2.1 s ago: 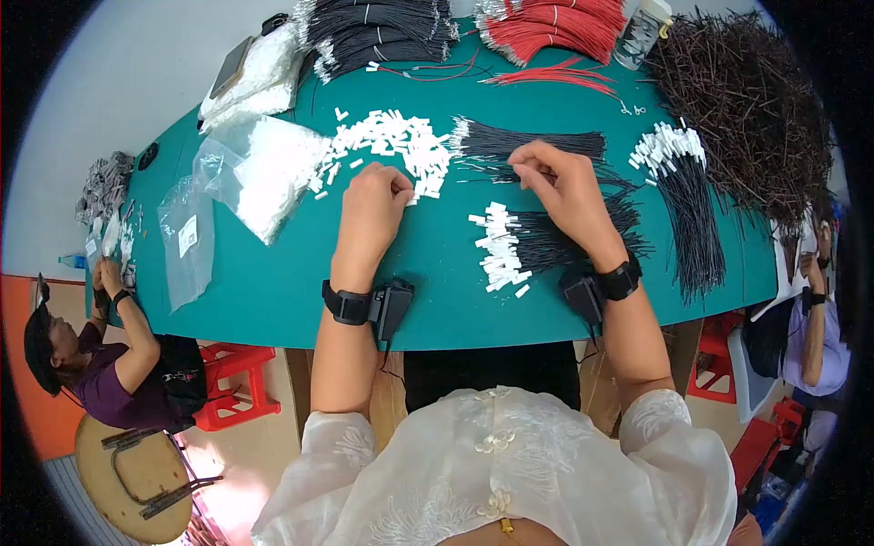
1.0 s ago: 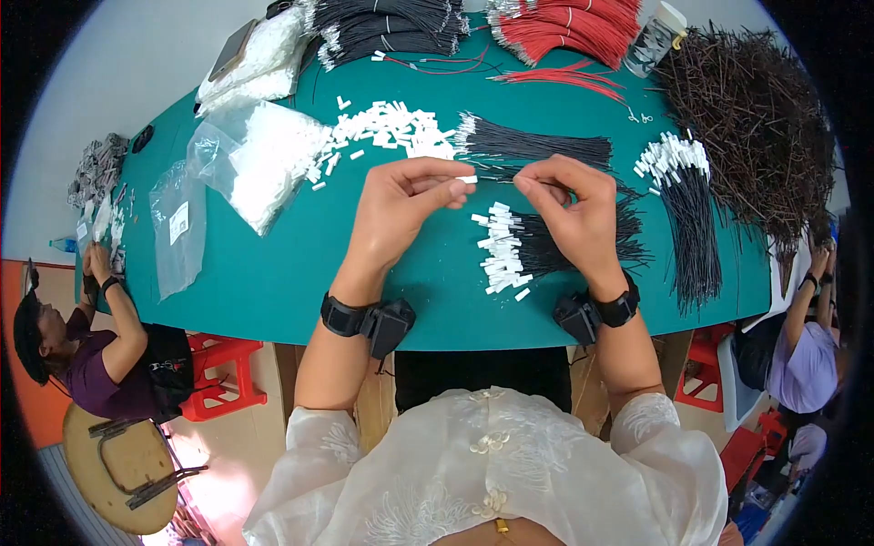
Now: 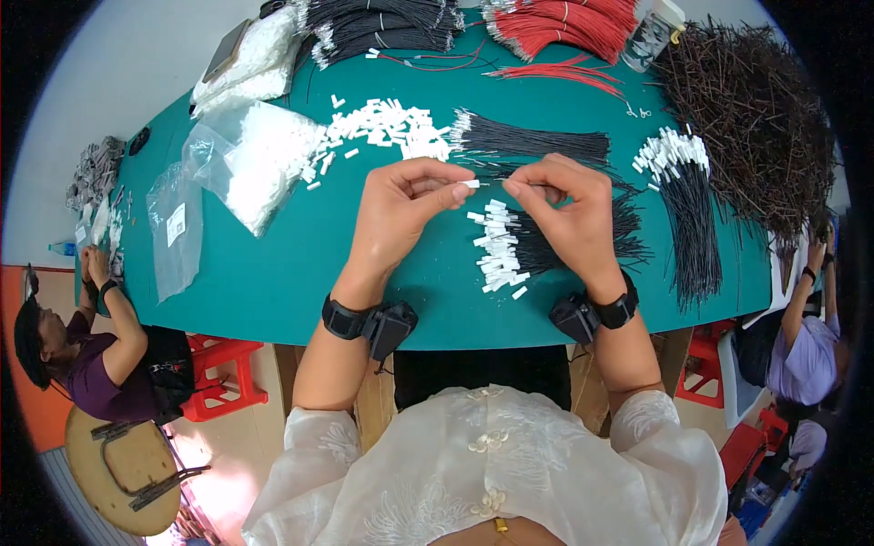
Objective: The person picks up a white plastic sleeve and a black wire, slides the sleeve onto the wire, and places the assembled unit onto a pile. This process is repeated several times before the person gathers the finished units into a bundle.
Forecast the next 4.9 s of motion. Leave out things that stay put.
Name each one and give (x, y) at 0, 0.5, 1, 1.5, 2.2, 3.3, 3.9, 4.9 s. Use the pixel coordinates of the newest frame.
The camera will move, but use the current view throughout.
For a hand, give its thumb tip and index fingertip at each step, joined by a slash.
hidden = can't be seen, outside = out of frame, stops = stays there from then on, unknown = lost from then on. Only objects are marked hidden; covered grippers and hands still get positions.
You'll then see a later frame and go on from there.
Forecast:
white plastic sleeve: hidden hidden hidden hidden (409, 196) (459, 173) (466, 176) (467, 181)
left hand: (466, 189)/(468, 174) (469, 192)/(469, 179) (471, 192)/(470, 180) (471, 192)/(473, 181) (404, 202)/(396, 193) (454, 179)/(455, 165) (454, 172)/(458, 173) (456, 174)/(458, 179)
right hand: (511, 188)/(515, 180) (510, 191)/(512, 184) (501, 188)/(507, 183) (500, 190)/(504, 184) (534, 176)/(535, 165) (525, 178)/(527, 167) (512, 184)/(511, 173) (517, 188)/(513, 177)

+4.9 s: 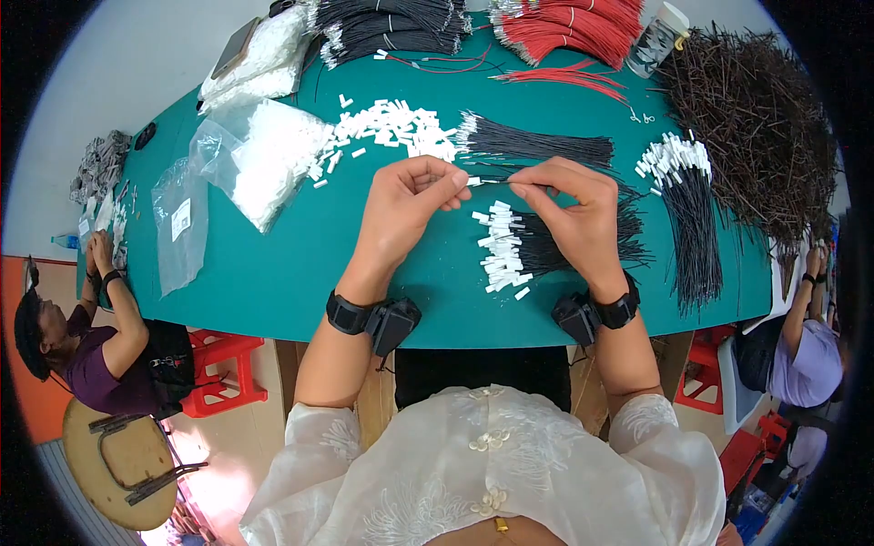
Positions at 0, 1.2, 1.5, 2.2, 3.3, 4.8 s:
black wire: (546, 188) (541, 204) (540, 206) (532, 202) hidden hidden
white plastic sleeve: hidden hidden hidden hidden (417, 185) (474, 181)
black wire: hidden hidden hidden hidden (545, 181) (568, 185)
left hand: (462, 174)/(464, 179) (469, 180)/(472, 187) (468, 181)/(470, 189) (464, 175)/(468, 181) (417, 189)/(410, 177) (467, 188)/(468, 173)
right hand: (522, 189)/(518, 179) (512, 196)/(507, 187) (510, 197)/(505, 188) (502, 197)/(497, 188) (535, 184)/(538, 173) (539, 182)/(540, 172)

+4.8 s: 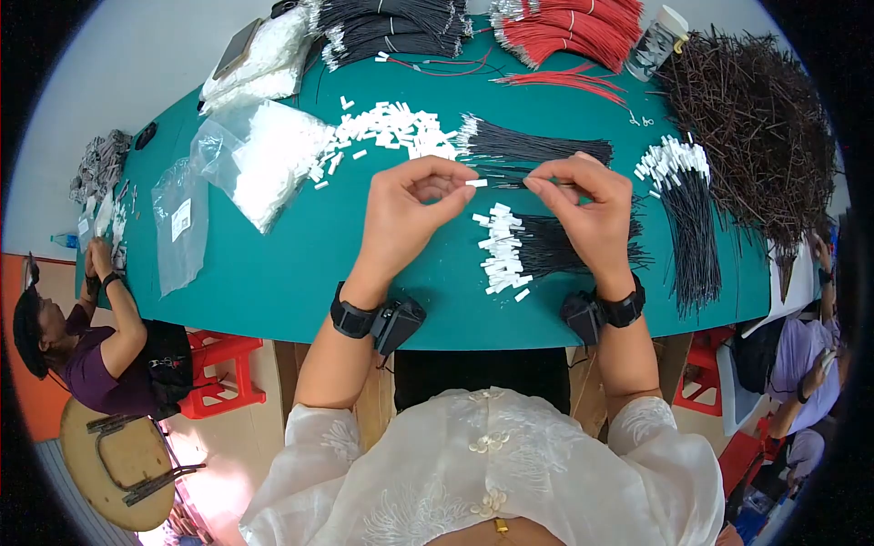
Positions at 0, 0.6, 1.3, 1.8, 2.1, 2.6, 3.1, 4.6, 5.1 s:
white plastic sleeve: (475, 183) (475, 183) (471, 181) (472, 185) (473, 188) (473, 190) (473, 191) (502, 230) hidden
black wire: (568, 187) (561, 190) (557, 190) (549, 195) (548, 197) (545, 202) (540, 206) (554, 228) hidden
right hand: (539, 184)/(541, 174) (530, 189)/(532, 179) (526, 192)/(528, 182) (522, 196)/(520, 187) (520, 194)/(519, 188) (516, 197)/(515, 190) (512, 200)/(510, 190) (529, 230)/(528, 219) (530, 186)/(533, 175)

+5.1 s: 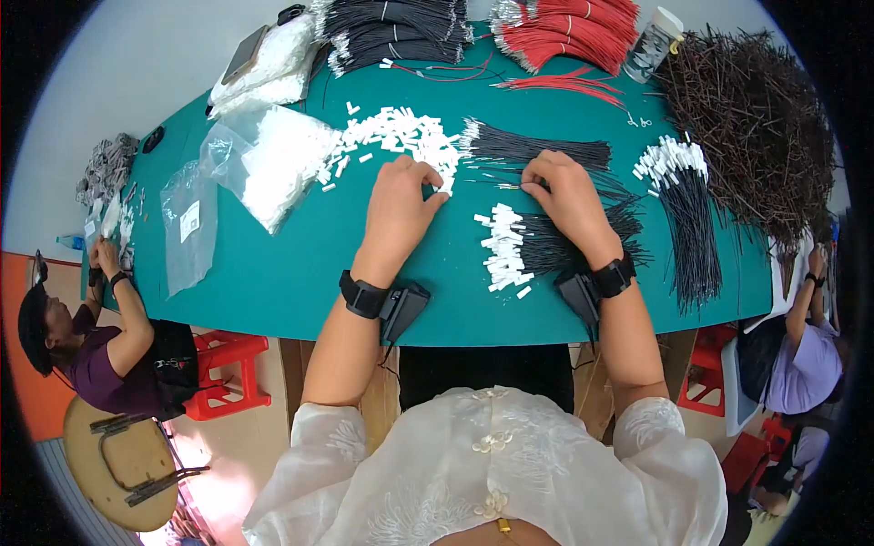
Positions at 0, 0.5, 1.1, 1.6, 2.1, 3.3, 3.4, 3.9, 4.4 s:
white plastic sleeve: (444, 190) (468, 170) (470, 181) (470, 182) (471, 183) (481, 188) (482, 190) (483, 194) (500, 213)
black wire: (549, 187) (548, 180) (550, 186) (544, 192) (541, 197) (543, 198) (542, 201) (539, 206) hidden
left hand: (440, 200)/(433, 185) (464, 179)/(465, 165) (465, 172)/(470, 166) (457, 170)/(461, 173) (460, 171)/(461, 177) (471, 186)/(472, 177) (471, 187)/(473, 179) (475, 191)/(475, 184) (431, 179)/(425, 169)
right hand: (530, 186)/(533, 176) (523, 183)/(526, 182) (519, 184)/(519, 177) (515, 190)/(513, 180) (515, 193)/(508, 183) (512, 196)/(509, 188) (510, 199)/(508, 190) (503, 201)/(500, 194) (526, 212)/(529, 205)

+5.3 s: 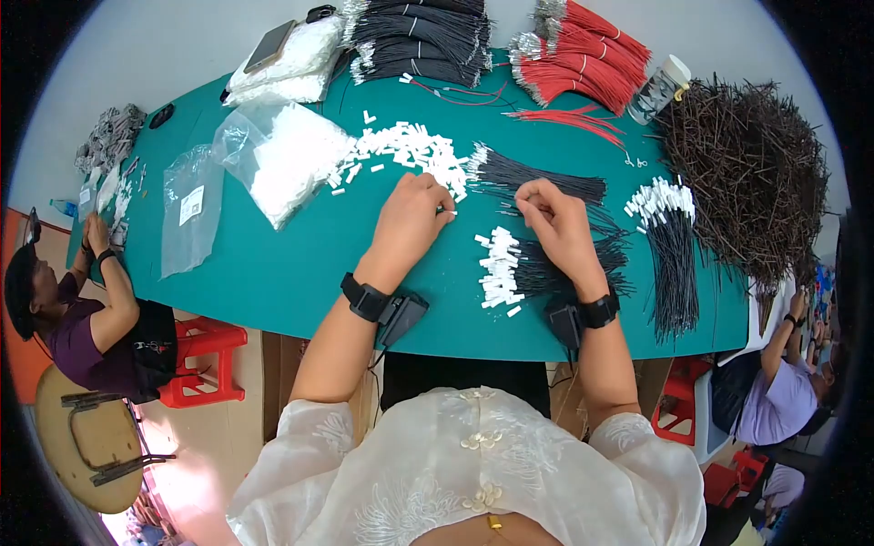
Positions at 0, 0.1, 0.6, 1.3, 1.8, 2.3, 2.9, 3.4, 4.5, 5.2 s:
white plastic sleeve: (452, 213) (453, 212) (476, 203) (484, 204) (483, 210) (483, 207) (484, 206) (484, 205) (489, 218) (493, 223)
black wire: (544, 209) (548, 211) (556, 216) (545, 221) (548, 220) (546, 221) (548, 220) (550, 220) (546, 229) (541, 233)
left hand: (446, 214)/(446, 207) (447, 212)/(447, 206) (475, 208)/(476, 200) (481, 205)/(489, 195) (480, 202)/(486, 200) (473, 200)/(476, 199) (475, 202)/(476, 199) (479, 206)/(480, 196) (480, 220)/(482, 210) (485, 224)/(486, 216)
right hand: (521, 206)/(522, 203) (520, 205)/(521, 202) (529, 205)/(531, 201) (518, 214)/(516, 204) (519, 212)/(519, 203) (517, 215)/(519, 209) (518, 215)/(522, 211) (520, 214)/(523, 210) (512, 222)/(514, 218) (507, 224)/(508, 220)

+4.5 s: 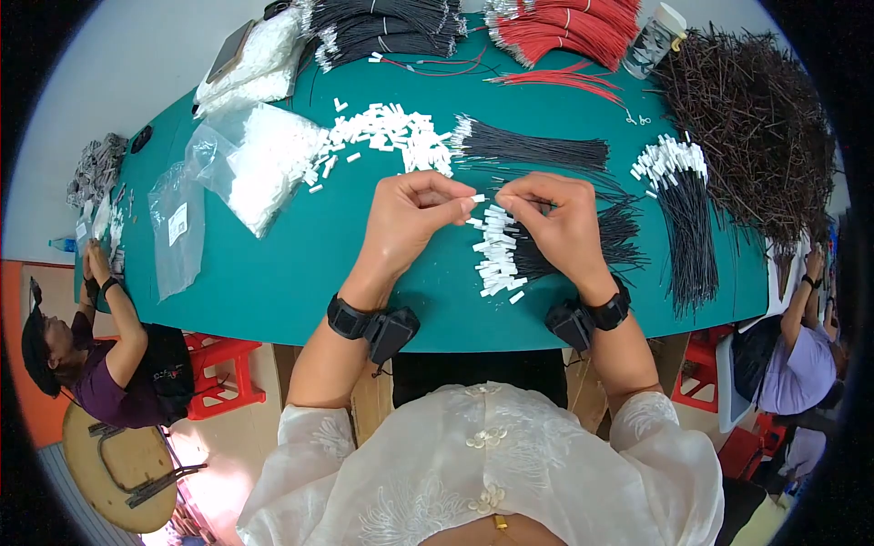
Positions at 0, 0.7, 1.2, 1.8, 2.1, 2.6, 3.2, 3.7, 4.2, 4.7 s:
white plastic sleeve: hidden hidden hidden hidden (419, 185) (441, 187) (467, 183) stops
left hand: (466, 203)/(467, 192) (472, 207)/(473, 198) (468, 200)/(467, 192) (406, 181)/(399, 168) (416, 191)/(408, 173) (438, 189)/(433, 175) (459, 182)/(466, 176) unknown
right hand: (503, 202)/(504, 196) (497, 205)/(498, 200) (517, 197)/(521, 191) (533, 190)/(536, 180) (533, 183)/(537, 175) (527, 182)/(531, 177) (515, 189)/(514, 183) stops

